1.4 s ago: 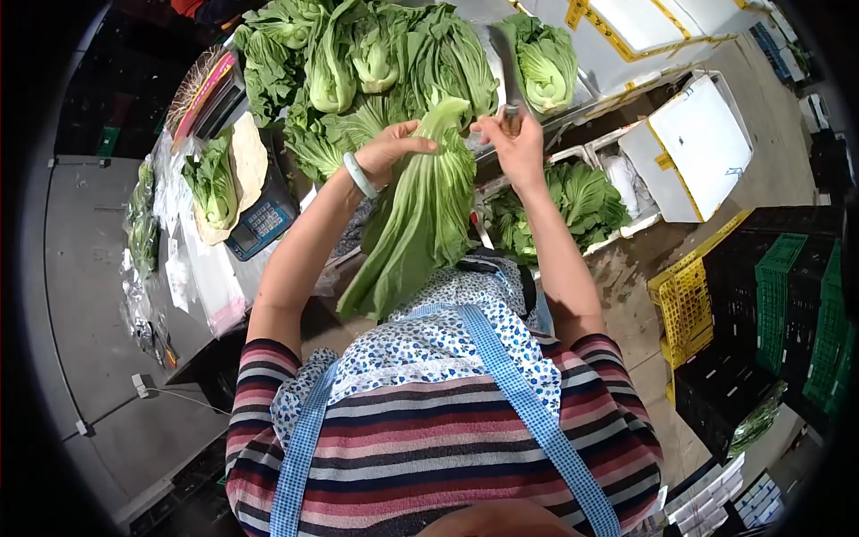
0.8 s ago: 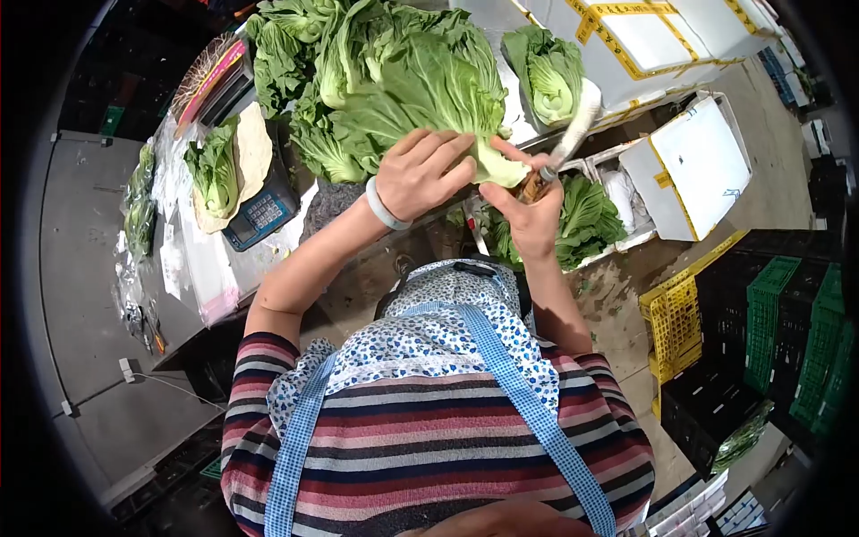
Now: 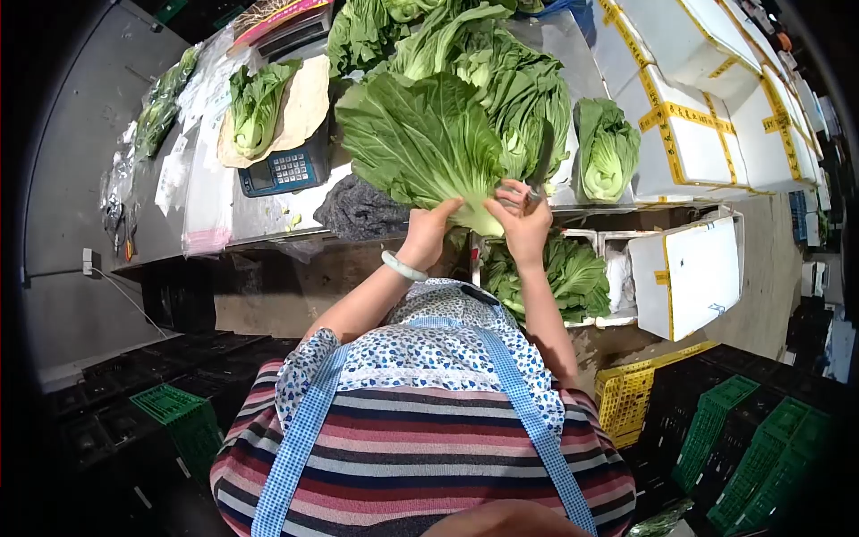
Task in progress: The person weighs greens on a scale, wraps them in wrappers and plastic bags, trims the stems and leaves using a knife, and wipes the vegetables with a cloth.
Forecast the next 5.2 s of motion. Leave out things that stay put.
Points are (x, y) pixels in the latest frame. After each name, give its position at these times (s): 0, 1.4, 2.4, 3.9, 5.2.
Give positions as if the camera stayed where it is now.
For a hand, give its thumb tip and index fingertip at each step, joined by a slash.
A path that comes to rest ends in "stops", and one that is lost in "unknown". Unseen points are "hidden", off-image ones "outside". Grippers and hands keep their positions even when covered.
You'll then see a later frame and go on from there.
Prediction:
curved knife with wooden handle: (540, 169) (581, 211) (496, 184) (478, 182) (499, 193)
loose fan-shaped bok choy: (427, 148) (421, 138) (537, 111) (447, 252) (443, 279)
left hand: (457, 202)/(459, 194) (427, 207)/(424, 173) (461, 178)/(470, 148) (484, 199)/(497, 186) (495, 257)/(507, 237)
right hand: (492, 199)/(509, 200) (534, 227)/(548, 241) (503, 143)/(478, 169) (509, 217)/(523, 201) (549, 233)/(557, 233)

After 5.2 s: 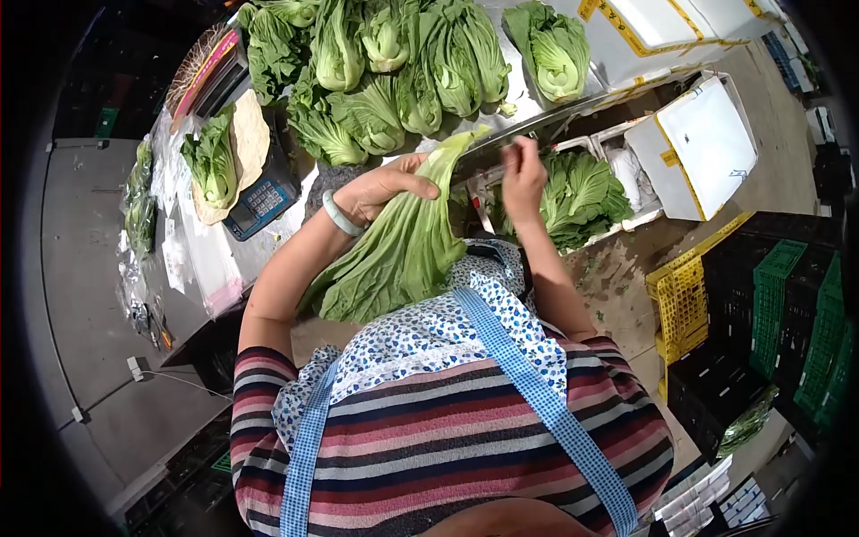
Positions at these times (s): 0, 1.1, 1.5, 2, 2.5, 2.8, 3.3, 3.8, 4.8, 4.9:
loose fan-shaped bok choy: (400, 235) (341, 232) (315, 141) (351, 94) (273, 113) (226, 137) (179, 150) (168, 144) (242, 131) (252, 122)
left hand: (439, 191)/(453, 167) (379, 199)/(369, 170) (401, 187)/(398, 179) (368, 175)/(361, 151) (295, 179)/(279, 158) (231, 211)/(193, 210) (175, 174)/(181, 173) (183, 169)/(205, 157) (209, 184)/(215, 180) (239, 195)/(236, 187)
right hand: (503, 146)/(513, 144) (392, 152)/(388, 142) (414, 197)/(404, 171) (420, 161)/(409, 139) (308, 127)/(298, 128) (245, 117)/(226, 131) (194, 142)/(186, 149) (180, 175)/(178, 150) (244, 135)/(247, 130) (256, 121)/(258, 125)

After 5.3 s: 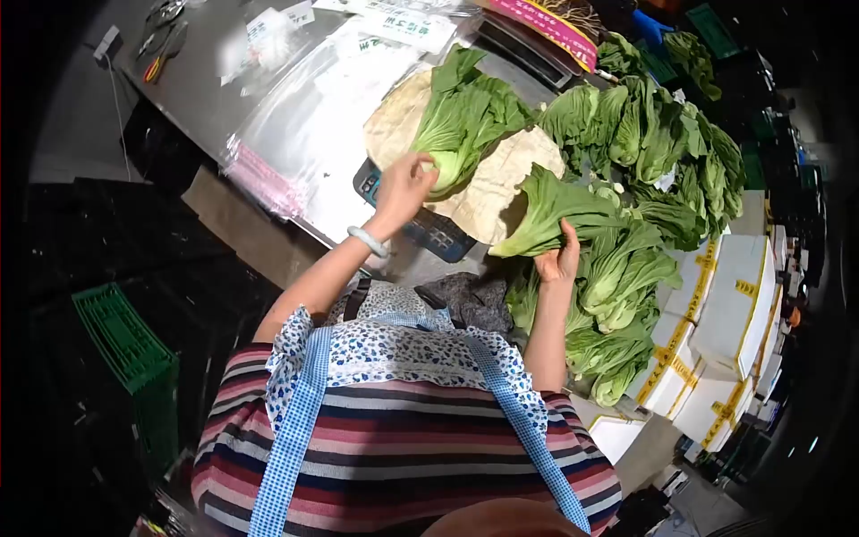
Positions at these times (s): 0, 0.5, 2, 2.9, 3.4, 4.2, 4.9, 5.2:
loose fan-shaped bok choy: (553, 215) (537, 149) (569, 153) (546, 119) (521, 133) (506, 145) (525, 160) (521, 164)
thick head of bok choy: (460, 124) (462, 137) (476, 135) (515, 179) (503, 197) (503, 197) (503, 197) (527, 186)
left hand: (441, 178)/(429, 160) (453, 134)/(442, 113) (471, 148)/(457, 129) (506, 157)/(498, 126) (485, 160)/(479, 120) (491, 155)/(483, 124) (519, 158)/(521, 126) (518, 162)/(518, 132)
right hand: (564, 221)/(552, 208) (555, 150)/(546, 143) (590, 156)/(584, 148) (616, 107)/(607, 96) (569, 104)/(569, 102) (515, 140)/(518, 126) (539, 188)/(543, 182) (512, 202)/(512, 197)

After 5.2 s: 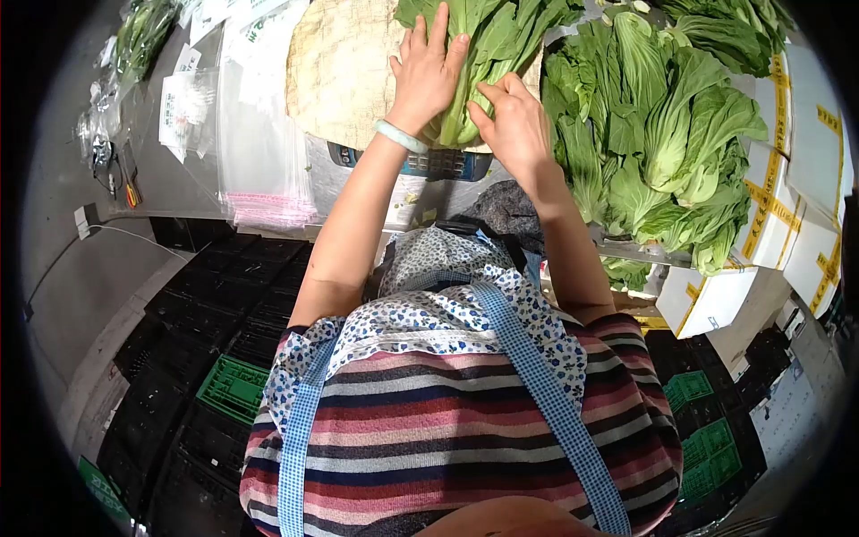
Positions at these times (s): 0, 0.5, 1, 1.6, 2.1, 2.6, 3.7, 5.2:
loose fan-shaped bok choy: (456, 54) (447, 62) (447, 62) (447, 62) outside (403, 8) (402, 38) outside
thick head of bok choy: (494, 67) (448, 94) (448, 94) (448, 94) (494, 21) (407, 53) (403, 67) (393, 24)
yellow and beige wrapper sheet: (396, 74) (396, 74) (396, 74) (396, 74) (396, 74) (396, 74) (440, 65) (421, 42)
left hand: (460, 47)/(437, 10) outside (198, 291)/(197, 280) (217, 293)/(218, 287) (464, 65)/(420, 21) (388, 69)/(367, 31) (369, 61)/(357, 43) (404, 87)/(385, 66)
right hand: (479, 104)/(479, 95) (503, 90)/(510, 85) (606, 182)/(610, 176) (557, 196)/(569, 185) (486, 71)/(489, 58) (409, 83)/(441, 44) (554, 83)/(557, 84) (396, 64)/(407, 61)

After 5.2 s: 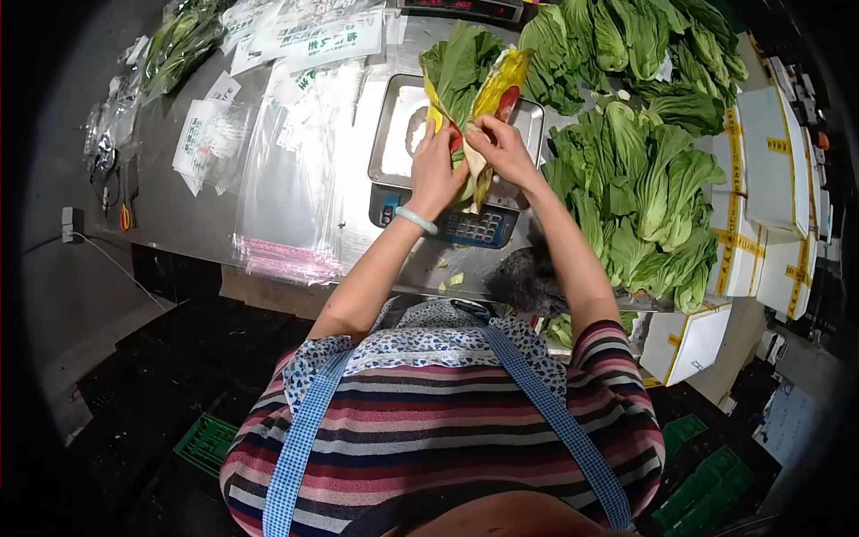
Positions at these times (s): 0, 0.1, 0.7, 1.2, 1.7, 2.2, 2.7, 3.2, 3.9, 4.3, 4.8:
loose fan-shaped bok choy: (460, 74) (452, 57) (418, 51) hidden hidden hidden hidden hidden hidden (335, 372) (292, 317)
thick head of bok choy: (466, 101) hidden hidden hidden (420, 194) (369, 273) (368, 312) hidden hidden hidden hidden
yellow and beige wrapper sheet: (483, 121) (479, 111) (462, 141) (469, 145) (486, 246) (408, 327) (403, 351) (362, 314) (345, 305) (318, 280) (282, 251)
clear plastic bag: (295, 175) (295, 175) (295, 175) (295, 175) (295, 175) (306, 198) (311, 209) (298, 215) (291, 207) (288, 209) (273, 216)
left hand: (465, 157)/(453, 135) (454, 160)/(447, 137) (433, 145)/(388, 127) (403, 170)/(397, 157) (322, 222)/(308, 195) (309, 246)/(310, 233) (316, 263)/(319, 256) (311, 261)/(314, 255) (298, 262)/(313, 242) (316, 293)/(322, 269) (277, 282)/(295, 273)
right hand: (469, 135)/(474, 135) (452, 129)/(460, 127) (491, 128)/(404, 140) (465, 136)/(438, 137) (469, 283)/(476, 194) (392, 348)/(412, 303) (394, 372)/(408, 325) (358, 330)/(351, 282) (327, 307)/(342, 244) (313, 292)/(312, 239) (289, 257)/(292, 212)

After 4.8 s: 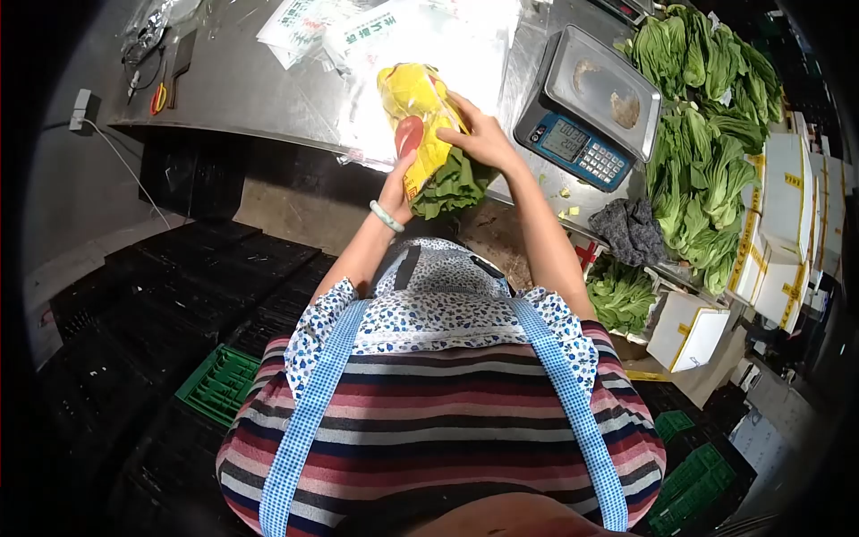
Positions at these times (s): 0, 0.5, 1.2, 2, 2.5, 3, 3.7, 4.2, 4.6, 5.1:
loose fan-shaped bok choy: (450, 185) (478, 138) (446, 60) outside outside outside (438, 2) (493, 74) (420, 136) (427, 111)
thick head of bok choy: hidden hidden (446, 75) outside hidden hidden (436, 19) (490, 82) (424, 120) (426, 91)
yellow and beige wrapper sheet: (420, 128) (434, 100) (439, 83) (453, 16) (448, 13) (435, 9) hidden (604, 97) stops
clear plastic bag: (409, 94) (427, 77) (440, 68) outside outside outside outside (477, 112) (419, 144) (426, 136)
left hand: (416, 153)/(437, 150) (408, 134)/(416, 133) (396, 56)/(392, 66) outside outside outside outside (346, 165)/(356, 160) (325, 135)/(334, 146) (408, 104)/(398, 95)
right hand: (447, 128)/(466, 85) (521, 116)/(521, 101) (495, 65)/(488, 71) outside outside (444, 9)/(456, 0) unknown

